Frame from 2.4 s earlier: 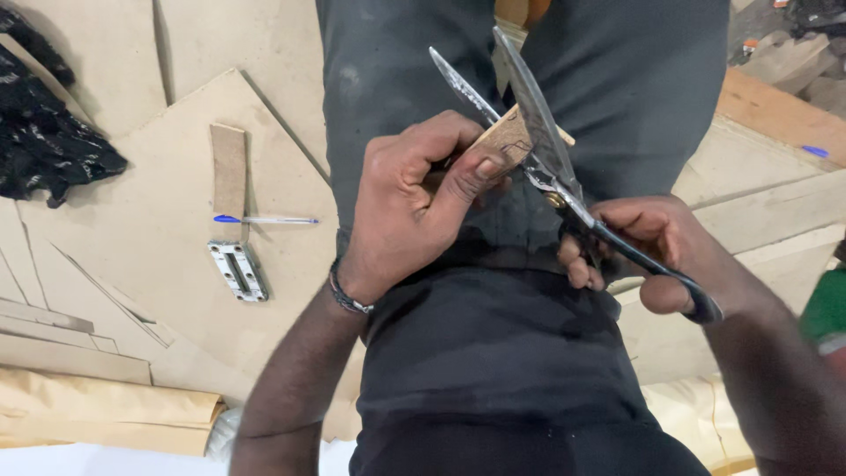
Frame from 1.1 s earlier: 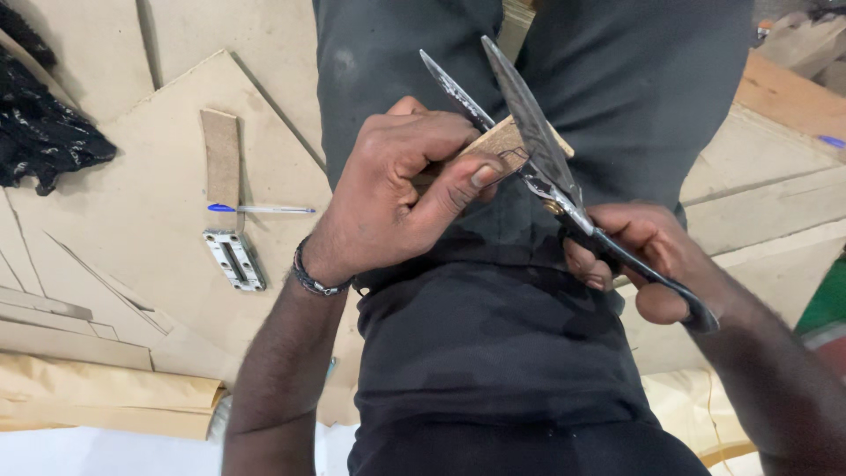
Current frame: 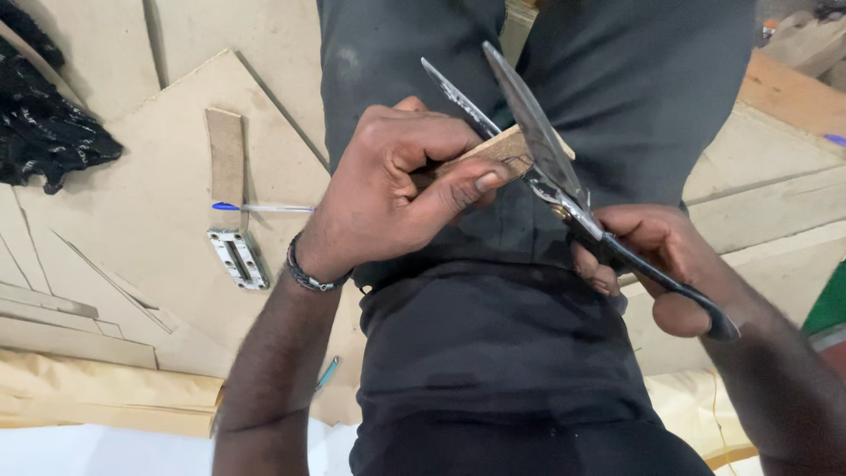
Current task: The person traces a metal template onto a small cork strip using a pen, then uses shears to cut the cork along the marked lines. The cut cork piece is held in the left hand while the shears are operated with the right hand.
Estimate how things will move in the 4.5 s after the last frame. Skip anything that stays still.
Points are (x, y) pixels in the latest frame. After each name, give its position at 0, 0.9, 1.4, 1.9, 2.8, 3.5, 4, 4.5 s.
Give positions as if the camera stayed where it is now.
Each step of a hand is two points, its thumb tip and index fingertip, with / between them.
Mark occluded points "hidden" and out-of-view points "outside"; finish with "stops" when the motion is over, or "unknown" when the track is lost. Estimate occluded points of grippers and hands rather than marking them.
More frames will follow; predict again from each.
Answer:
large metal shears with black handles: (571, 206) (571, 206) (563, 202) (564, 209) (559, 193) (579, 166) (564, 163) (558, 173)
cork piece with pen outline: (502, 151) (514, 145) (505, 149) (502, 156) (500, 138) (482, 69) (477, 60) (462, 52)
left hand: (500, 181)/(476, 191) (506, 173)/(487, 189) (501, 176)/(481, 194) (498, 177)/(486, 190) (518, 173)/(531, 93) (504, 128)/(499, 137) (510, 125)/(515, 135) (503, 123)/(490, 152)
right hand: (697, 312)/(595, 273) (656, 325)/(602, 276) (672, 299)/(580, 269) (669, 316)/(601, 281) (690, 297)/(558, 241) (665, 314)/(545, 205) (623, 313)/(531, 190) (629, 323)/(546, 214)

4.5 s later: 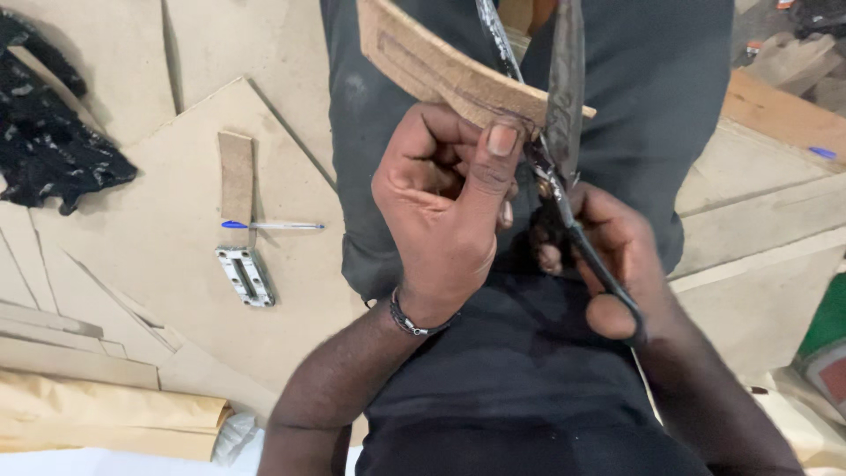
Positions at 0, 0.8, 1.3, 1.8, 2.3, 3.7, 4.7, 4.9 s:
large metal shears with black handles: (554, 184) (595, 186) (597, 169) (589, 202) (564, 189) (600, 174) (614, 172) (613, 177)
cork piece with pen outline: (463, 75) (465, 85) (511, 51) (476, 69) (503, 61) (487, 74) (493, 65) (486, 75)
left hand: (501, 138)/(490, 165) (532, 153)/(491, 180) (460, 99)/(436, 74) (480, 103)/(442, 18) (523, 126)/(508, 157) (529, 147)/(519, 156) (534, 133)/(520, 157) (509, 133)/(505, 155)
right hand: (626, 322)/(544, 224) (662, 329)/(633, 233) (726, 281)/(606, 232) (733, 291)/(572, 246) (620, 317)/(568, 228) (640, 319)/(638, 237) (666, 324)/(666, 238) (667, 328)/(668, 246)

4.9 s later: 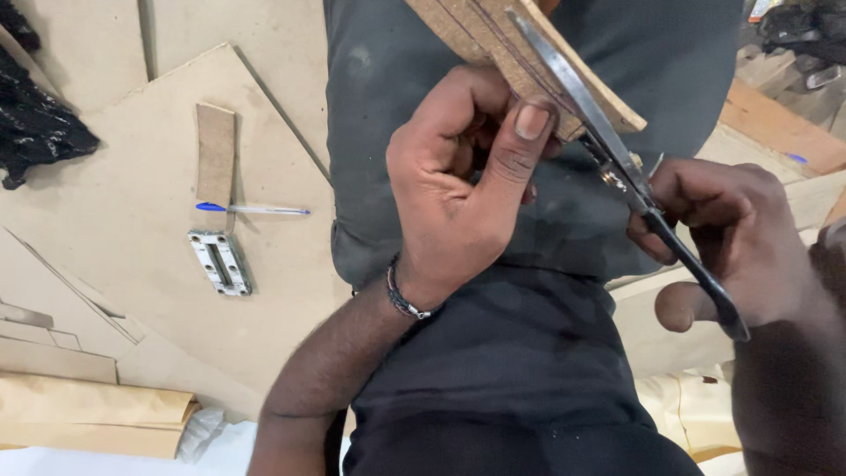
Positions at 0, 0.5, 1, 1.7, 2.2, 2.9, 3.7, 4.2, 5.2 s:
large metal shears with black handles: (621, 169) (631, 178) (630, 177) (624, 190) (621, 190) (577, 183) (603, 184) (583, 196) (599, 171)
cork piece with pen outline: (518, 49) (523, 55) (522, 59) (529, 57) (530, 51) (522, 47) (533, 42) (480, 49) (487, 26)
left hand: (540, 112)/(529, 137) (560, 123)/(530, 149) (558, 124)/(536, 152) (558, 118)/(534, 151) (539, 118)/(521, 125) (528, 113)/(509, 125) (562, 117)/(522, 140) (526, 131)/(485, 162) (529, 112)/(496, 140)
right hand: (674, 320)/(669, 241) (674, 340)/(675, 250) (674, 328)/(664, 244) (759, 331)/(616, 239) (717, 337)/(637, 248) (632, 317)/(567, 241) (650, 329)/(592, 230) (620, 318)/(587, 253) (658, 308)/(641, 237)

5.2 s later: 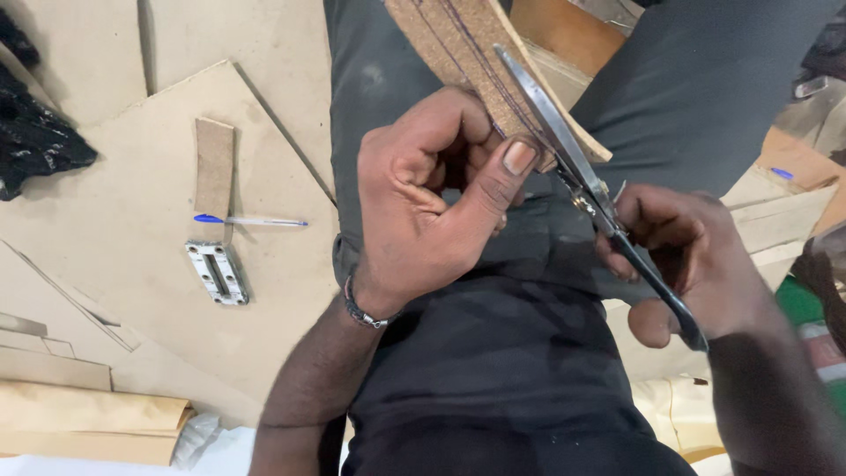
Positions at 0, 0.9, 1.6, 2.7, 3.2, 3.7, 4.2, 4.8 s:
large metal shears with black handles: (591, 193) (613, 191) (595, 183) (573, 182) (587, 185) (582, 185) (586, 192) (581, 181)
cork piece with pen outline: (485, 66) (491, 77) (508, 73) (488, 70) (508, 72) (499, 77) (507, 83) (509, 85)
left hand: (524, 146)/(493, 171) (542, 149)/(497, 175) (547, 156)/(504, 171) (512, 111)/(485, 95) (536, 121)/(516, 124) (528, 111)/(515, 117) (536, 123)/(528, 124) (540, 122)/(523, 130)
right hand: (646, 329)/(631, 255) (655, 347)/(662, 261) (647, 339)/(627, 242) (601, 314)/(599, 245) (632, 331)/(625, 246) (619, 323)/(621, 252) (607, 325)/(624, 255) (628, 330)/(604, 238)

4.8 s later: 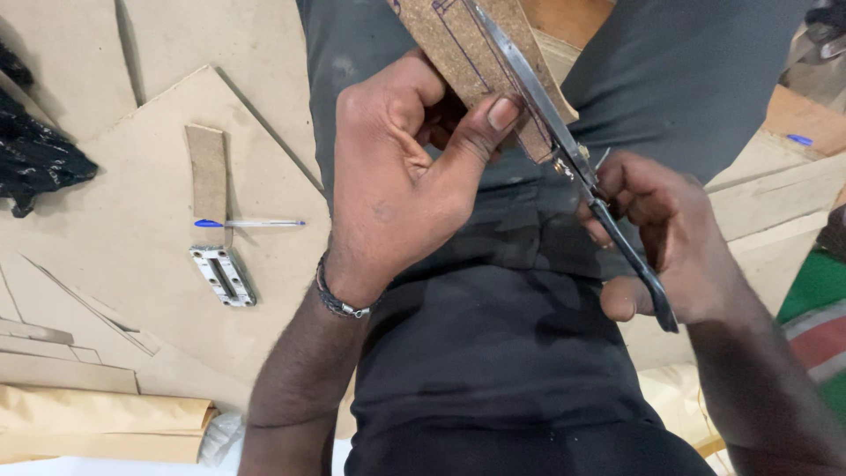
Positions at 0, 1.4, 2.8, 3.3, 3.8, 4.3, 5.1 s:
large metal shears with black handles: (572, 160) (586, 173) (589, 178) (592, 181) (587, 179) (586, 166) (594, 176)
cork piece with pen outline: (481, 61) (495, 72) (493, 85) (497, 87) (494, 93) (497, 82) (506, 96)
left hand: (517, 98)/(501, 109) (509, 98)/(498, 101) (507, 118)/(500, 114) (510, 121)/(501, 114) (505, 132)/(495, 127) (500, 110)/(493, 104) (518, 117)/(507, 116)
right hand: (627, 314)/(603, 218) (614, 317)/(621, 230) (595, 293)/(620, 221) (632, 316)/(617, 216) (600, 299)/(621, 219) (601, 297)/(618, 222) (624, 317)/(622, 220)

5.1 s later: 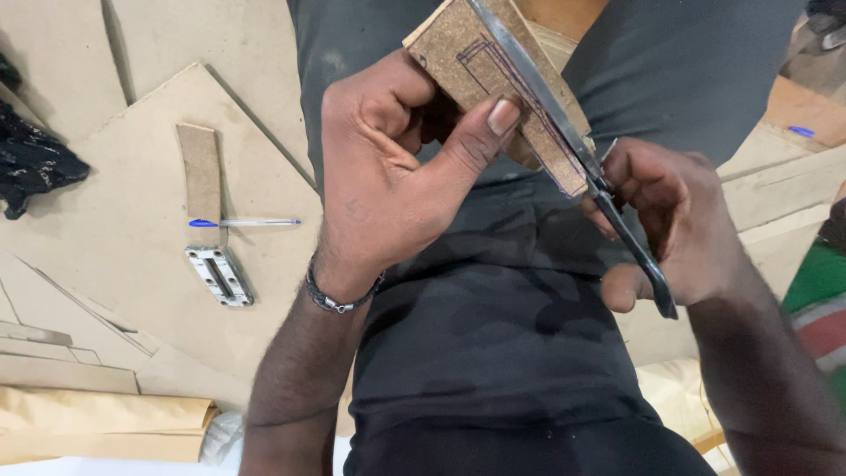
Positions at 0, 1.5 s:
left hand: (509, 109)/(498, 109) (493, 105)/(477, 112)

